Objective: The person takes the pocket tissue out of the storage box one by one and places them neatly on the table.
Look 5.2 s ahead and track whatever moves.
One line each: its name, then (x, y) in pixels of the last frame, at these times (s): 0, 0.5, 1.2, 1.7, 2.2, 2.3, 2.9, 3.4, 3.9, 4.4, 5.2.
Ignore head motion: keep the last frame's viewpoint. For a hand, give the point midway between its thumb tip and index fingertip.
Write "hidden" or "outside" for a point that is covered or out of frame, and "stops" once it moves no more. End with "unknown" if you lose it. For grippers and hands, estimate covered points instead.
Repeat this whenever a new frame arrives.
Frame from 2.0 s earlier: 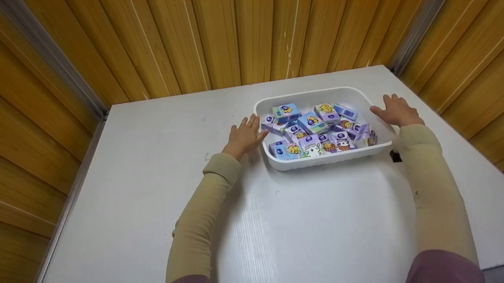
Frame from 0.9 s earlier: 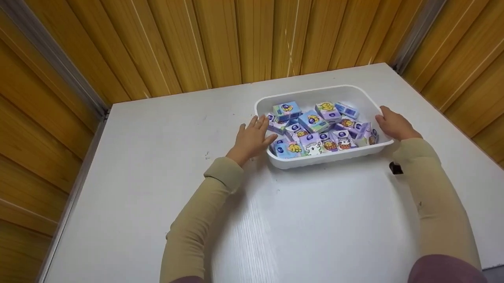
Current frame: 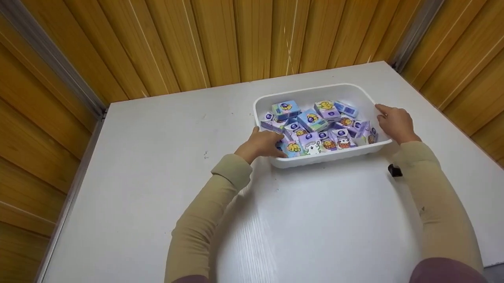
blue tissue pack with yellow cartoon: (289, 147) (288, 143) (287, 139) (287, 139) (282, 133) (278, 131) (253, 125) (230, 127) (210, 134) (192, 138) (186, 145)
left hand: (290, 151) (285, 147) (289, 141) (288, 142) (284, 135) (281, 134) (256, 126) (230, 129) (207, 135) (189, 139) (184, 145)

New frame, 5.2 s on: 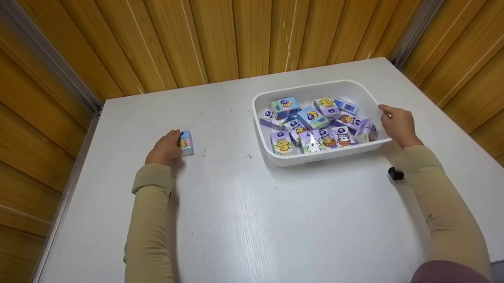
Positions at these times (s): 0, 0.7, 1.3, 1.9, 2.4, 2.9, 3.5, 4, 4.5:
left hand: (182, 143) (195, 142) (245, 134) (278, 137) (286, 145) (283, 148) (287, 147) (286, 144) (285, 139)

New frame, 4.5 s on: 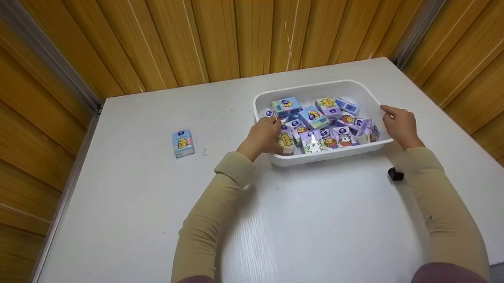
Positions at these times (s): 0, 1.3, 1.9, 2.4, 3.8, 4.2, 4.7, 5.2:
purple tissue pack with yellow cartoon: (284, 138) (249, 123) (222, 132) (209, 135) (205, 138) stops
left hand: (286, 139) (250, 125) (222, 134) (210, 136) (202, 139) (205, 136) (231, 126) (259, 128)

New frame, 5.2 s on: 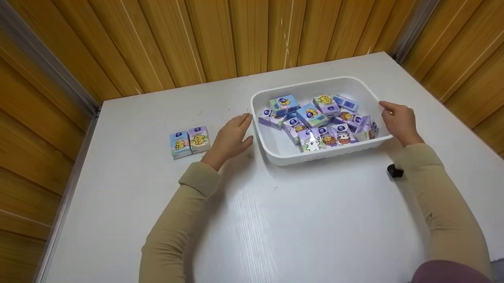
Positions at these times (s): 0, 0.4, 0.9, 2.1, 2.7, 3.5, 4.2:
left hand: (257, 128) (269, 133) (290, 140) (305, 141) (309, 142) (309, 141) (311, 136)

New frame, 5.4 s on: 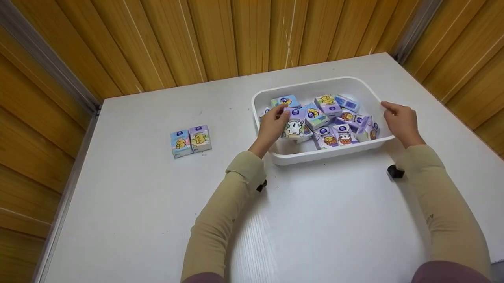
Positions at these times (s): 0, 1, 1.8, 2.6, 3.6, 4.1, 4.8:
purple tissue pack with white cartoon: (295, 124) (256, 111) (235, 132) (233, 135) (223, 135) (220, 134) (219, 134)
left hand: (292, 110) (249, 100) (232, 122) (235, 128) (226, 135) (224, 134) (237, 123)

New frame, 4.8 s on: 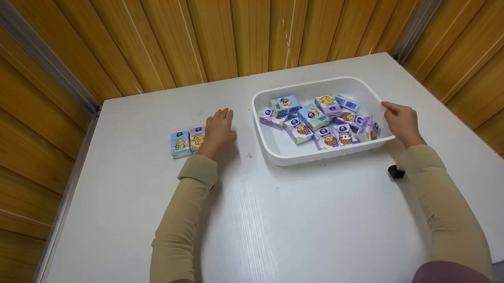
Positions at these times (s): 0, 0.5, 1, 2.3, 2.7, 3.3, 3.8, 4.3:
purple tissue pack with orange cartoon: (298, 130) (298, 130) (298, 130) (300, 130) (301, 130) (300, 132) (298, 133) (296, 118)
left hand: (237, 123) (270, 120) (285, 128) (301, 136) (300, 138) (299, 138) (297, 137) (296, 120)

